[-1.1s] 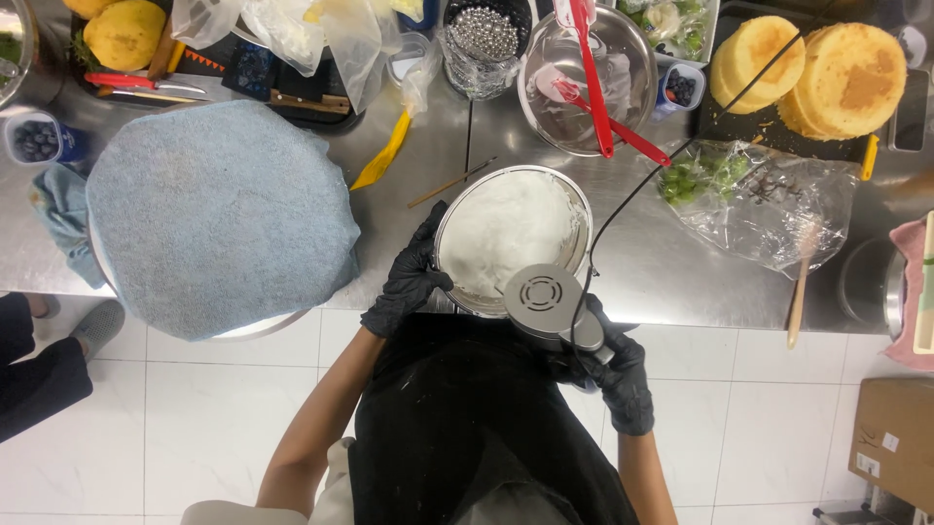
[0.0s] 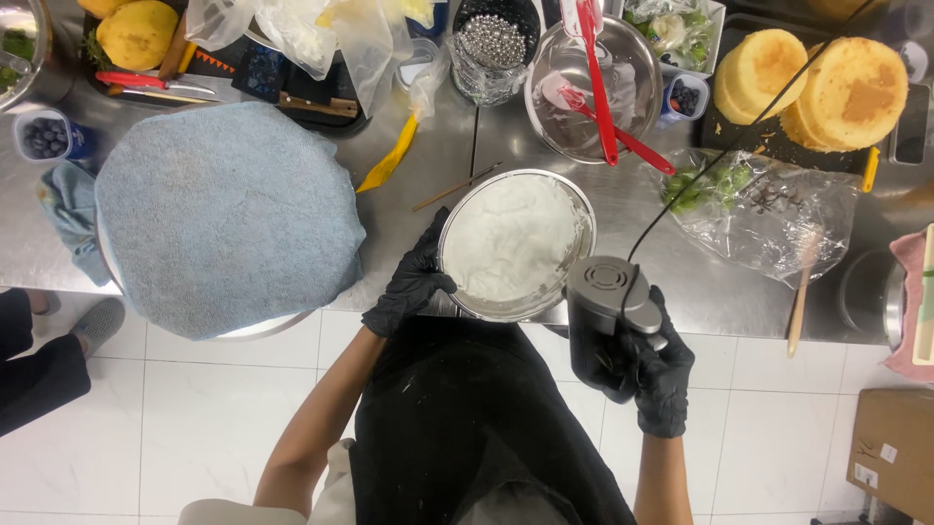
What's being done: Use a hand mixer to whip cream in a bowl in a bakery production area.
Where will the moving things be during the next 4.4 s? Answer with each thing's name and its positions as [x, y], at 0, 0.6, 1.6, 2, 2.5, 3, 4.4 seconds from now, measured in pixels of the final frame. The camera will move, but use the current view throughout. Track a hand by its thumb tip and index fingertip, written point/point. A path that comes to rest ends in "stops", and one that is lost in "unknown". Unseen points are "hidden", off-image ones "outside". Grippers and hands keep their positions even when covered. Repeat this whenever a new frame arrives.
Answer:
black and silver electric hand mixer: [609, 321] [557, 317] [588, 333] [586, 322] [582, 318] [579, 325] [586, 274]
steel bowl of whipped cream: [517, 244] [517, 244] [513, 239] [502, 232] [501, 231] [500, 224] [495, 219]
left hand: [453, 291]/[453, 223] [457, 291]/[458, 239] [457, 289]/[440, 215] [446, 285]/[435, 217] [432, 251]/[431, 242] [434, 252]/[424, 237] [439, 256]/[429, 238]
right hand: [623, 331]/[646, 293] [574, 343]/[592, 294] [605, 342]/[625, 297] [619, 314]/[622, 291] [643, 305]/[618, 276] [627, 290]/[609, 273] [647, 229]/[610, 229]

